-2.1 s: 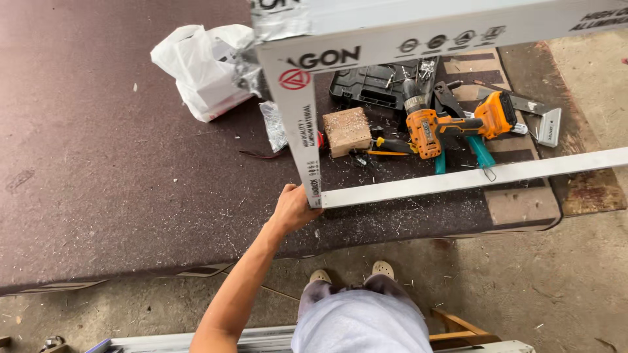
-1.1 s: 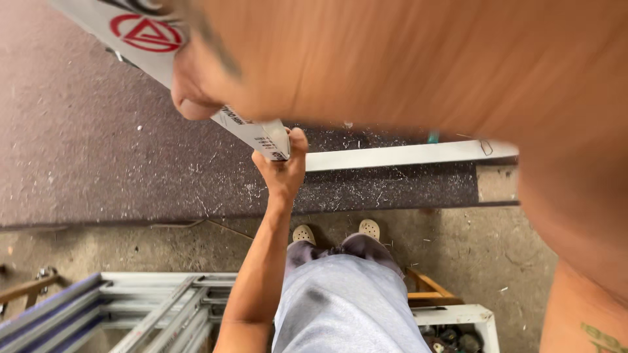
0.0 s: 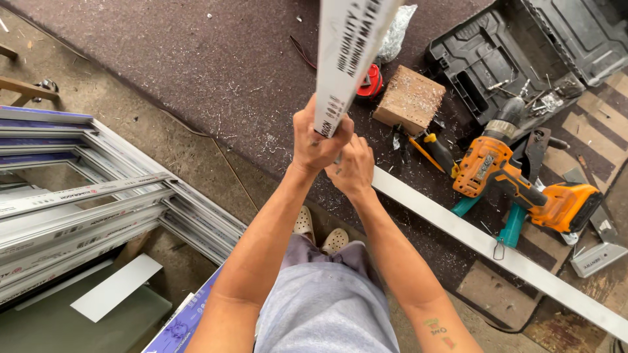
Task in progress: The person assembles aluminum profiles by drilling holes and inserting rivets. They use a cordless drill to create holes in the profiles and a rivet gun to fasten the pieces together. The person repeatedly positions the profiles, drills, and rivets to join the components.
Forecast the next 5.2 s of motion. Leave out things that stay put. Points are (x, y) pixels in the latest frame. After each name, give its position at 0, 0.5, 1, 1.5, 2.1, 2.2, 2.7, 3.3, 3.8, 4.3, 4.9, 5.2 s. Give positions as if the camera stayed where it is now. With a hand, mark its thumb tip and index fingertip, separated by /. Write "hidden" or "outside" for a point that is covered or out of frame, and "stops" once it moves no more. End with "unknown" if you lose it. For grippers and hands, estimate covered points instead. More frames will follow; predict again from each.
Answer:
white aluminum profile frame with printed logos: (350, 54) (379, 53) (349, 45) (337, 53) (328, 73) (325, 79) (326, 83) (326, 85) (359, 63) (362, 65) (367, 71) (363, 74)
orange cordless drill: (502, 175) (502, 175) (502, 175) (483, 178) (518, 236) (451, 239) (394, 222) (391, 222) stops
left hand: (349, 117)/(342, 101) (348, 121)/(336, 108) (332, 124)/(324, 108) (335, 126)/(328, 113) (336, 129)/(328, 115) (332, 128)/(326, 113) (335, 135)/(326, 118) (334, 134)/(326, 122) (345, 141)/(334, 133) (346, 142)/(336, 134) (348, 145)/(335, 137) (349, 146)/(336, 138)
right hand: (329, 158)/(334, 140) (322, 156)/(320, 144) (302, 163)/(314, 148) (492, 215)/(506, 161) (507, 249)/(510, 201) (446, 240)/(445, 200) (391, 221)/(381, 202) (389, 223)/(379, 203) (394, 224)/(382, 208) stops

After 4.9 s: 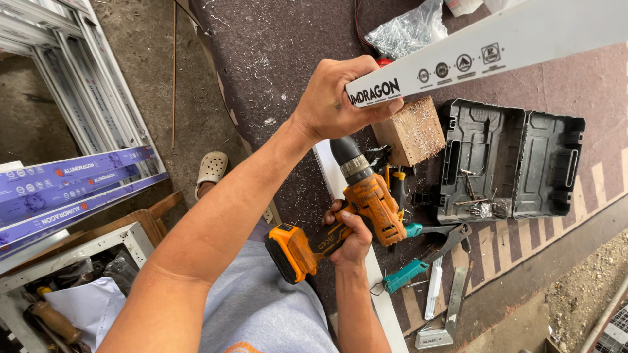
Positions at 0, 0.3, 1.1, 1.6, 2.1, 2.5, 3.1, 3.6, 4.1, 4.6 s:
white aluminum profile frame with printed logos: (486, 49) (478, 49) (483, 52) (483, 52) (478, 54) (449, 50) (403, 35) (574, 21) (592, 29) outside
orange cordless drill: (353, 214) (354, 214) (357, 214) (355, 215) (350, 211) (411, 255) (496, 269) (488, 265) stops
left hand: (401, 108)/(389, 92) (401, 110)/(389, 94) (402, 110)/(390, 96) (401, 109)/(389, 97) (400, 111)/(388, 98) (406, 97)/(401, 83) (414, 62)/(408, 55) (414, 70)/(399, 62) (409, 62)/(398, 44) (414, 56)/(400, 45)
right hand: (347, 214)/(342, 197) (348, 213)/(346, 195) (350, 214)/(349, 195) (349, 214)/(347, 196) (346, 210)/(343, 191) (407, 263)/(407, 229) (480, 276)/(507, 263) (463, 55)/(463, 50) (434, 27)/(430, 21) (366, 88)/(370, 86)

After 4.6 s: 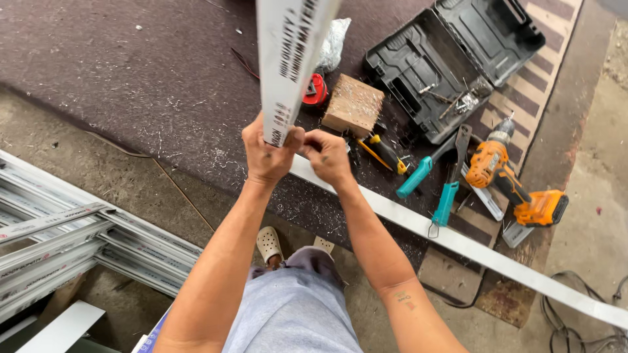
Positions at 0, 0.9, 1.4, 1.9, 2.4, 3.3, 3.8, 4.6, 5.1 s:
white aluminum profile frame with printed logos: (292, 59) (295, 71) (287, 77) (280, 75) (242, 48) (281, 71) (289, 73) (294, 75) (294, 80)
hand rivet gun with teal handles: (444, 172) (444, 172) (444, 172) (444, 172) (444, 172) (344, 227) (307, 215) (296, 215) (301, 212)
left hand: (304, 128)/(290, 120) (305, 124)/(293, 113) (306, 126)/(293, 115) (305, 125)/(294, 126) (306, 126)/(299, 135) (306, 119)/(295, 119) (300, 114)/(293, 102) stops
right hand: (298, 145)/(299, 141) (282, 167)/(289, 141) (278, 160)/(280, 140) (276, 164)/(279, 142) (301, 176)/(315, 149) (377, 209)/(356, 191) (326, 191)/(312, 179) (317, 188)/(301, 187) (354, 209)/(289, 193)

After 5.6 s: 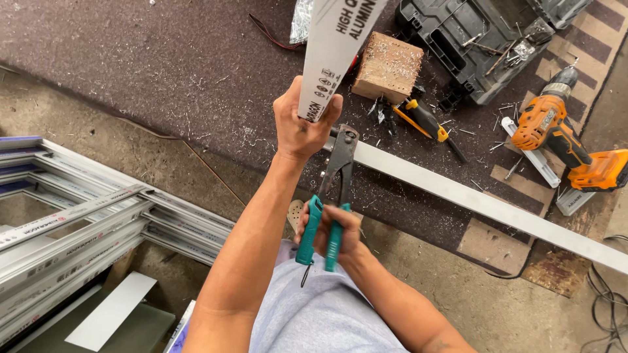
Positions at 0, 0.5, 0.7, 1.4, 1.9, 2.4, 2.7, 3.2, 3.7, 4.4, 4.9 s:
white aluminum profile frame with printed logos: (334, 51) (326, 52) (334, 49) (326, 53) (341, 36) (331, 41) (333, 40) (329, 35) (324, 32) (305, 25) (289, 40)
orange cordless drill: (559, 135) (559, 135) (559, 135) (559, 135) (559, 135) (559, 135) (559, 135) (559, 135) (559, 135) (559, 135) (543, 155)
hand rivet gun with teal handles: (332, 196) (340, 191) (331, 198) (331, 199) (321, 203) (322, 198) (341, 191) (319, 202) (369, 207) (476, 139) (460, 154)
left hand: (339, 93)/(325, 86) (337, 91)/(324, 85) (339, 93)/(326, 87) (339, 90)/(324, 84) (336, 93)/(323, 91) (334, 93)/(320, 89) (334, 88)/(318, 87) (333, 89)/(317, 88) (332, 91)/(315, 87) (324, 95)/(318, 94) (314, 104)/(303, 88)
right hand: (335, 205)/(307, 211) (368, 188)/(339, 227) (362, 191)/(311, 210) (370, 205)/(331, 216) (341, 231)/(295, 217) (316, 216)/(297, 209) (361, 222)/(355, 208) (335, 211)/(288, 210) (352, 239)/(344, 222) (454, 171)/(470, 152) (532, 162)/(552, 122)

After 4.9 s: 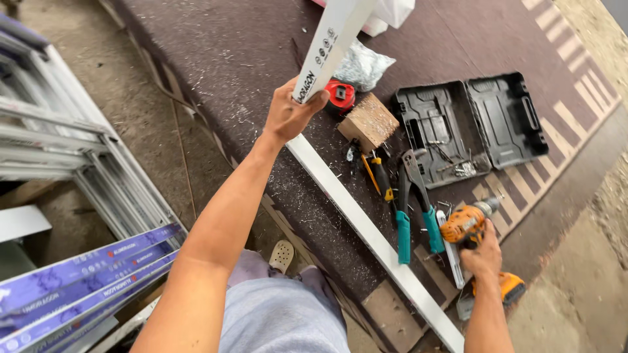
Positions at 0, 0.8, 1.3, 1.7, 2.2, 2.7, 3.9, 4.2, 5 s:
white aluminum profile frame with printed logos: (331, 44) (313, 43) (313, 45) (322, 42) (329, 37) (326, 37) (316, 43) stops
orange cordless drill: (476, 238) (340, 238) (329, 223) (325, 228) (319, 226) (317, 226) (314, 225) stops
left hand: (327, 94)/(323, 85) (314, 92)/(312, 98) (314, 97)/(312, 95) (318, 100)/(316, 92) (317, 102)/(314, 92) (316, 103)/(312, 95) (312, 101)/(310, 93) (312, 100)/(309, 93) (312, 96)/(310, 88)
right hand: (467, 246)/(489, 219) (334, 227)/(331, 210) (324, 215)/(322, 197) (321, 218)/(320, 204) (319, 219)/(315, 214) (316, 218)/(315, 211) (313, 216)/(312, 210) stops

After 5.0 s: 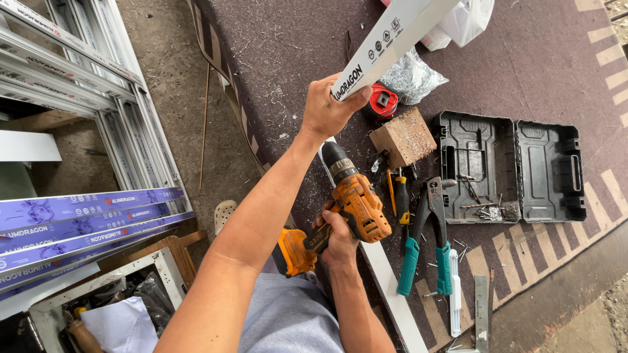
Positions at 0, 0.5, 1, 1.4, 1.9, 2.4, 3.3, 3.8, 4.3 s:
white aluminum profile frame with printed logos: (390, 41) (389, 40) (382, 42) (380, 42) (376, 41) (378, 42) (392, 39) (381, 63) (378, 51)
orange cordless drill: (341, 215) (339, 215) (339, 213) (338, 212) (337, 212) (336, 212) (335, 208) (400, 274) (516, 288)
right hand: (325, 213)/(328, 205) (323, 211)/(326, 203) (323, 209)/(325, 202) (322, 208)/(324, 201) (320, 207)/(322, 200) (319, 206)/(322, 200) (327, 201)/(325, 195) (392, 277)/(396, 247) (508, 287)/(527, 274)

